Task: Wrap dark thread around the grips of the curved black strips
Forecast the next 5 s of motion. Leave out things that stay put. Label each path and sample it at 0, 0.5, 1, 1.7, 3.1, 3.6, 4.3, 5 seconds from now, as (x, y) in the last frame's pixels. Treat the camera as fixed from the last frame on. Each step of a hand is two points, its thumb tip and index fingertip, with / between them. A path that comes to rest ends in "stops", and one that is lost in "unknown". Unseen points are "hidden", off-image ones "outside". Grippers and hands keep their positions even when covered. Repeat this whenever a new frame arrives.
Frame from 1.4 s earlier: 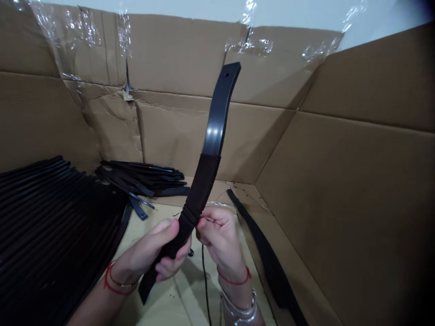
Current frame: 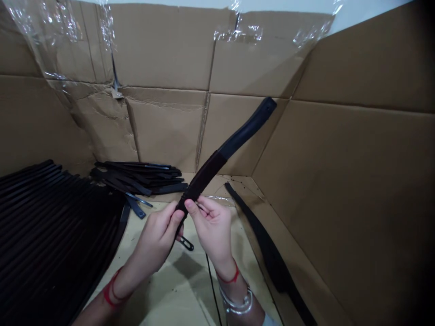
curved black strip with wrapped grip: (203, 177) (202, 178) (187, 178) (193, 185) (213, 180) (202, 172) (209, 176) (197, 172)
left hand: (185, 209)/(184, 224) (177, 203)/(183, 233) (178, 208)/(182, 233) (179, 206)/(180, 242) (182, 206)/(186, 236) (185, 209)/(190, 238) (176, 203)/(185, 233) (181, 206)/(194, 234)
right hand: (185, 201)/(182, 205) (181, 210)/(177, 210) (182, 212)/(191, 215) (188, 208)/(195, 215) (192, 207)/(183, 201) (193, 202)/(185, 206) (189, 200)/(186, 211) (189, 204)/(192, 220)

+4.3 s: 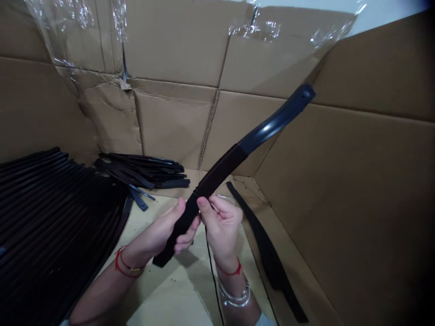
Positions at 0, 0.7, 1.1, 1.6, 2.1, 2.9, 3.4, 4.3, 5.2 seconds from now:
curved black strip with wrapped grip: (217, 173) (206, 168) (205, 171) (216, 171) (207, 165) (210, 166) (198, 167) (200, 181) (213, 177)
dark thread: (211, 259) (212, 257) (209, 255) (209, 253) (214, 257) (216, 258) (221, 263) (220, 277) (209, 257)
left hand: (184, 196)/(190, 226) (188, 200)/(199, 227) (187, 200)/(192, 223) (187, 196)/(186, 213) (185, 202)/(195, 231) (179, 201)/(181, 234) (191, 197)/(198, 226) (184, 208)/(186, 242) (189, 203)/(194, 234)
right hand: (198, 194)/(193, 205) (198, 198)/(199, 215) (191, 199)/(183, 196) (192, 195)/(188, 202) (198, 202)/(195, 213) (193, 209)/(183, 210) (193, 202)/(190, 202) (193, 214)/(198, 220) (197, 208)/(191, 196)

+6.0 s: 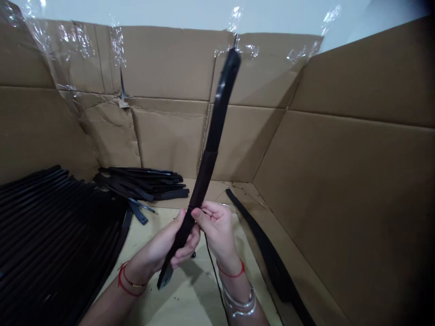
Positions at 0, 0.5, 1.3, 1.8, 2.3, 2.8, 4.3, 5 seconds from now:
curved black strip with wrapped grip: (203, 179) (206, 177) (209, 181) (209, 182) (206, 177) (209, 180) (214, 181) (201, 181)
dark thread: (211, 261) (214, 267) (212, 264) (214, 269) (205, 264) (205, 267) (210, 270) (208, 270)
left hand: (188, 209)/(192, 240) (192, 215)/(189, 227) (194, 225)/(190, 233) (184, 219)/(190, 244) (180, 205)/(188, 227) (190, 222)/(190, 228) (182, 213)/(188, 236) (180, 214)/(186, 255)
right hand: (190, 207)/(186, 210) (193, 206)/(189, 203) (189, 213)/(186, 209) (195, 216)/(181, 214) (190, 204)/(187, 214) (188, 215)/(185, 210) (184, 215)/(183, 210) (185, 225)/(178, 217)

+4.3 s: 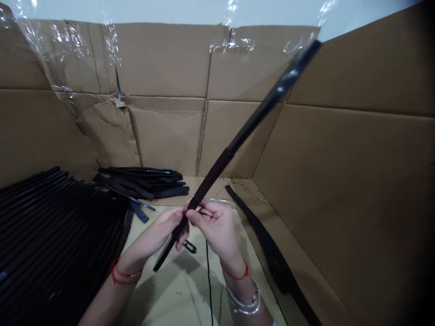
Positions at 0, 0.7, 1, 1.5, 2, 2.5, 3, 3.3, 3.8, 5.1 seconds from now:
curved black strip with wrapped grip: (211, 177) (199, 177) (201, 173) (191, 176) (187, 173) (193, 182) (198, 184) (206, 175) (199, 174) (209, 178)
dark thread: (209, 263) (207, 262) (207, 263) (214, 269) (212, 270) (212, 266) (209, 276) (203, 261) (194, 261) (207, 266)
left hand: (181, 209)/(187, 232) (179, 210)/(186, 250) (175, 204)/(180, 233) (187, 213)/(190, 253) (179, 209)/(180, 242) (183, 213)/(195, 251) (182, 211)/(188, 247) (183, 206)/(191, 228) (187, 216)/(190, 228) (182, 209)/(185, 228)
right hand: (183, 211)/(182, 206) (183, 220)/(177, 213) (181, 213)/(176, 212) (182, 220)/(180, 220) (186, 211)/(192, 219) (192, 212)/(194, 221) (192, 213)/(194, 223) (195, 203)/(193, 207) (186, 207)/(186, 205) (181, 212)/(182, 206)

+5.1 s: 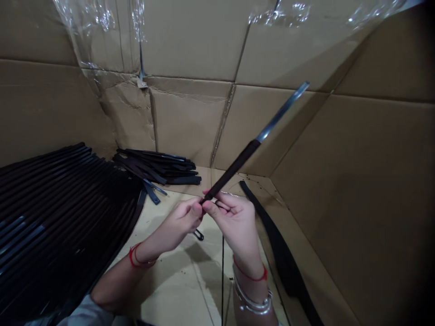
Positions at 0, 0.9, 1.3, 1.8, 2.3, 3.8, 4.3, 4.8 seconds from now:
curved black strip with wrapped grip: (232, 169) (229, 164) (225, 176) (222, 163) (236, 169) (200, 170) (192, 158) (169, 148)
dark thread: (223, 257) (218, 252) (223, 259) (226, 258) (233, 260) (221, 257) (226, 300) (211, 288)
left hand: (201, 198)/(200, 217) (209, 203)/(205, 209) (197, 199)/(190, 236) (192, 192)/(189, 225) (201, 196)/(207, 222) (201, 192)/(207, 190) (186, 189)/(190, 192) (172, 179)/(177, 179)
right hand: (199, 200)/(200, 194) (201, 196)/(200, 195) (208, 214)/(201, 210) (199, 211)/(192, 201) (202, 209)/(198, 200) (199, 190)/(196, 211) outside unknown

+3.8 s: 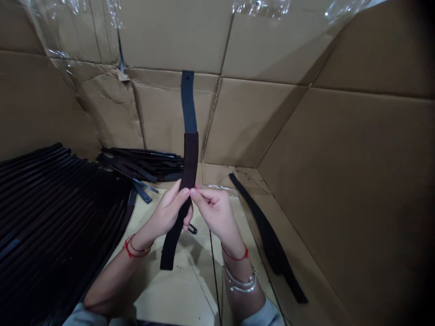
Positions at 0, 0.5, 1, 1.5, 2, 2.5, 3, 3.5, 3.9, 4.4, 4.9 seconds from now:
curved black strip with wrapped grip: (190, 167) (180, 155) (156, 145) (175, 156) (186, 156) (191, 162) (199, 162) (211, 160) (221, 163) stops
dark thread: (213, 252) (220, 287) (205, 279) (173, 261) (204, 242) (201, 234) (204, 236) (206, 239) (209, 239) (215, 240) (208, 235)
left hand: (191, 189)/(198, 186) (176, 187)/(180, 190) (161, 178)/(166, 177) (173, 182)/(179, 187) (181, 184)/(186, 187) (178, 186)/(190, 167) (201, 203)/(184, 174) (187, 191)/(192, 200) (188, 186)/(192, 219) (191, 196)/(194, 220) (190, 190)/(186, 206)
right hand: (189, 187)/(187, 208) outside unknown

